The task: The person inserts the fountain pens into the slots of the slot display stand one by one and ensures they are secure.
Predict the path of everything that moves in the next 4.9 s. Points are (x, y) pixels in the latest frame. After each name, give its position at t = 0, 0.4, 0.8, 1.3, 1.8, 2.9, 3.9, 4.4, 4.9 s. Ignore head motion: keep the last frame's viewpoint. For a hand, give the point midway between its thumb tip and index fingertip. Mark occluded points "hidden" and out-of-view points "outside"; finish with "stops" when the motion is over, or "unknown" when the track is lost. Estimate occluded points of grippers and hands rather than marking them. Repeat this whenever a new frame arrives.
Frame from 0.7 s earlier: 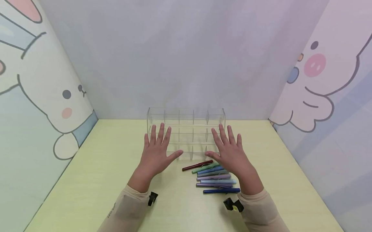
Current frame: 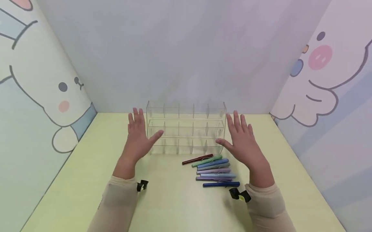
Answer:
medium blue fountain pen: (213, 163) (213, 163) (213, 163) (213, 163) (212, 162) (215, 157) (219, 148) (219, 136) (222, 123)
left hand: (150, 122) (143, 124) (149, 127) (150, 130) stops
right hand: (224, 128) (243, 122) (243, 130) (227, 158) (226, 162) (230, 154) (229, 143) (234, 133) (240, 122)

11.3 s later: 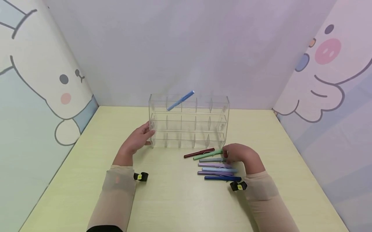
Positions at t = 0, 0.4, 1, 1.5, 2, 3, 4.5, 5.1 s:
gray-green fountain pen: (214, 160) (215, 156) (219, 150) (221, 140) (225, 131) (217, 90) (196, 102) (196, 102)
right hand: (228, 162) (230, 156) (226, 146) (228, 133) (236, 123) (230, 81) (209, 92) (210, 90)

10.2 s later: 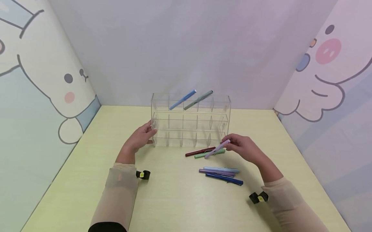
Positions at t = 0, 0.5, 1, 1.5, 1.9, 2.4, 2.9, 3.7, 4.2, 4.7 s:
pale lavender fountain pen: (218, 149) (223, 132) (228, 113) (233, 91) (229, 90) (218, 98) (215, 100) stops
right hand: (224, 145) (230, 125) (237, 102) (246, 79) (240, 79) (231, 88) (228, 91) (226, 91) (233, 90) (246, 104)

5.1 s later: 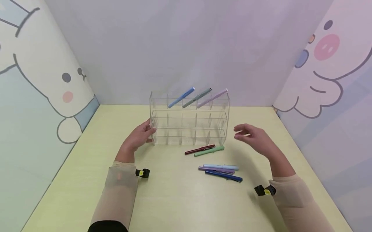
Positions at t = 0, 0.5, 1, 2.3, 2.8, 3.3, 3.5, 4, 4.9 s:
pale sky-blue fountain pen: (221, 166) (221, 166) (220, 166) (218, 158) (214, 143) (206, 122) (203, 113) (195, 107) (182, 116)

